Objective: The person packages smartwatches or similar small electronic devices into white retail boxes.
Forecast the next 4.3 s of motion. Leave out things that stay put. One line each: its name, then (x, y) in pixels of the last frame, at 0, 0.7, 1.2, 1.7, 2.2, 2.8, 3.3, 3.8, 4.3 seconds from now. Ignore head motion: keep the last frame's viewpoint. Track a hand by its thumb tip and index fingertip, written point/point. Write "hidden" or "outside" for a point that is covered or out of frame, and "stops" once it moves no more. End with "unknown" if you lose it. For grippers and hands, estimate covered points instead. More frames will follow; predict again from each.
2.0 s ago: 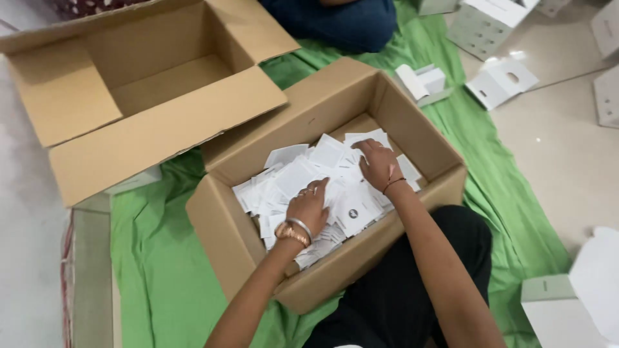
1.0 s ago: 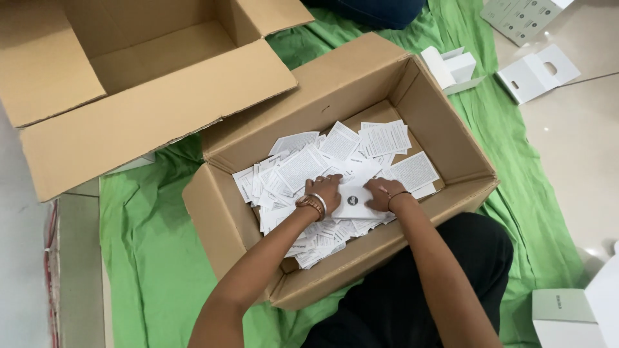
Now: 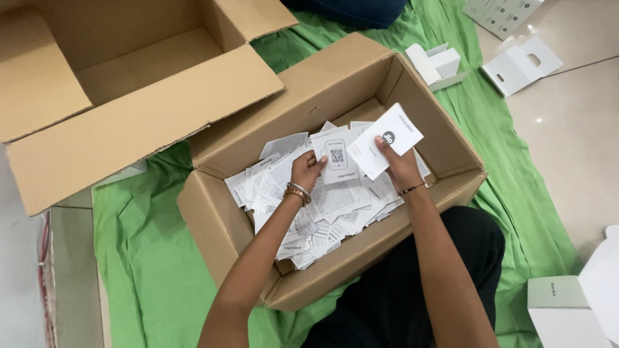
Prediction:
white retail box with hinged lid: (563, 311) (563, 311) (563, 311) (542, 336) (527, 326) (531, 332) (513, 324) stops
white Jio booklet with leaflets: (386, 141) (377, 158) outside outside (513, 324) (527, 336) (512, 323) stops
left hand: (325, 158)/(327, 155) (320, 246)/(311, 236) (455, 220)/(442, 212) (532, 327)/(530, 320) (521, 307)/(526, 301) (528, 310)/(536, 304) (557, 292)/(541, 248) (539, 336)/(548, 297) outside
right hand: (375, 143)/(381, 135) (381, 167)/(380, 154) outside outside (518, 331)/(529, 330) outside outside outside outside

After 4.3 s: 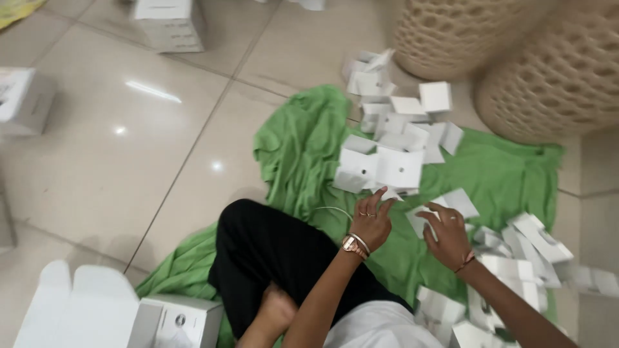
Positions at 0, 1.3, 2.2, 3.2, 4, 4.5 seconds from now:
white retail box with hinged lid: (179, 324) (179, 324) (179, 324) outside (176, 342) (176, 342)
folded white cardboard tray insert: hidden (488, 314) outside outside outside outside
white notched cardboard cover insert: (398, 169) (398, 169) (398, 169) (398, 169) (363, 166) (263, 284)
left hand: (387, 219)/(392, 199) (470, 272)/(477, 261) outside outside (352, 209)/(311, 176) (271, 338)/(202, 333)
right hand: (426, 228)/(419, 214) (509, 321)/(525, 326) outside/(166, 322) (155, 342)/(149, 342) (387, 161)/(380, 157) (261, 246)/(251, 255)

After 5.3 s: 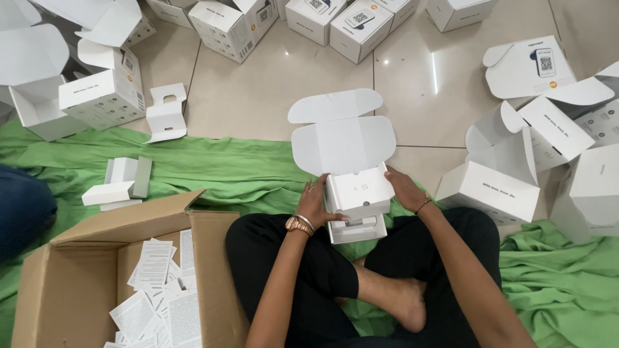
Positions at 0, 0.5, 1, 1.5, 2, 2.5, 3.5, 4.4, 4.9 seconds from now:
left hand: (347, 223)/(324, 171) (347, 226)/(329, 170) (347, 228)/(329, 172) (351, 222)/(331, 171) (349, 215)/(334, 169) (351, 216)/(334, 167) (348, 214)/(334, 172) (347, 209)/(330, 173) (348, 208)/(331, 173)
right hand: (387, 172)/(381, 166) (386, 173)/(377, 167) (383, 175)/(376, 167) (384, 174)/(377, 168) (386, 174)/(379, 165) (388, 175)/(380, 165) (383, 177)/(379, 168) (380, 208)/(369, 161) (382, 204)/(373, 163)

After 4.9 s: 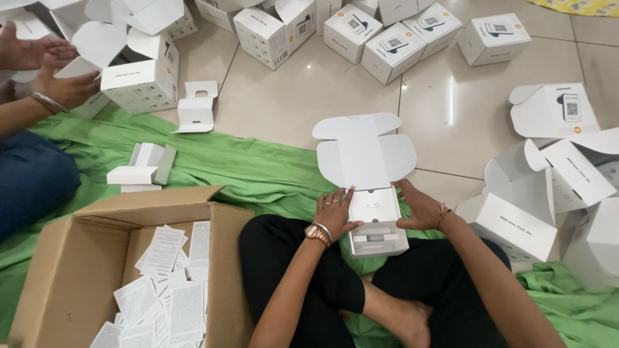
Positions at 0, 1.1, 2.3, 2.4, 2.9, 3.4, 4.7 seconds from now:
white retail box with hinged lid: (376, 225) (375, 232) (374, 249) (374, 248) (367, 227) (367, 216) (369, 222)
folded white cardboard tray insert: (376, 238) (377, 236) (375, 256) (374, 255) (366, 244) (366, 233) hidden
white notched cardboard cover insert: (373, 206) (373, 209) (372, 229) (372, 226) (368, 217) (367, 207) hidden
left hand: (362, 223)/(350, 186) (358, 216)/(347, 185) (361, 229)/(357, 196) (362, 230)/(357, 196) (348, 214)/(344, 189) (356, 206)/(345, 183) (348, 215)/(343, 199)
right hand: (397, 223)/(393, 182) (399, 211)/(399, 178) (397, 244)/(395, 201) (396, 243)/(395, 201) (391, 225)/(400, 193) (390, 210)/(409, 191) (390, 238)/(388, 229)

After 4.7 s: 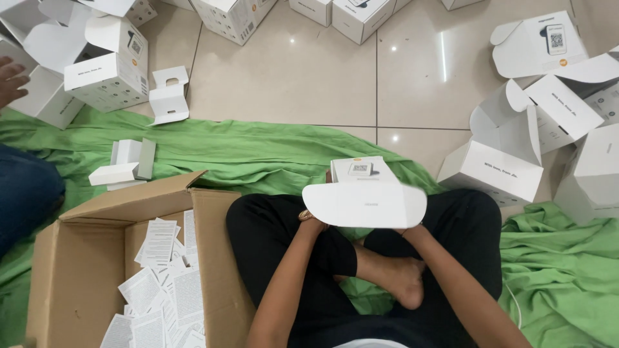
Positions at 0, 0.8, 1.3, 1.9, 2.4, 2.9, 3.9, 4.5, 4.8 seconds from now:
white retail box with hinged lid: (363, 189) (358, 169) (358, 171) (356, 152) (352, 150) (352, 150) (354, 173) (352, 67) (331, 21)
closed white retail box: (362, 16) (362, 16) (362, 16) (362, 16) (362, 16) (362, 16) (362, 16) (362, 16) outside
left hand: (340, 184)/(334, 169) (340, 172)/(315, 134) (344, 180)/(333, 173) (333, 156)/(324, 148) (329, 156)/(318, 143) (326, 159)/(316, 144) (337, 190)/(319, 150) (345, 93)/(343, 90) (384, 51)/(381, 18)
right hand: (386, 201)/(383, 192) (387, 166)/(391, 137) (369, 182)/(371, 158) (387, 136)/(386, 146) (381, 131)/(386, 149) (381, 134)/(385, 145) (372, 177)/(376, 140) (372, 102)/(363, 99) (373, 70)/(376, 44)

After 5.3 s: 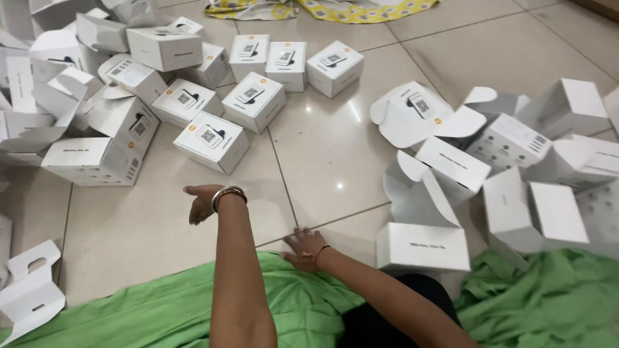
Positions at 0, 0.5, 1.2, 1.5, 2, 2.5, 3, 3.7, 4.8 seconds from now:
white retail box with hinged lid: (423, 248) (399, 261) (303, 342) outside outside hidden hidden hidden hidden
left hand: (183, 195)/(195, 223) (397, 296)/(397, 246) outside outside outside outside outside outside outside
right hand: (282, 256)/(286, 236) (410, 287)/(417, 248) (338, 343)/(306, 319) outside outside outside outside outside outside

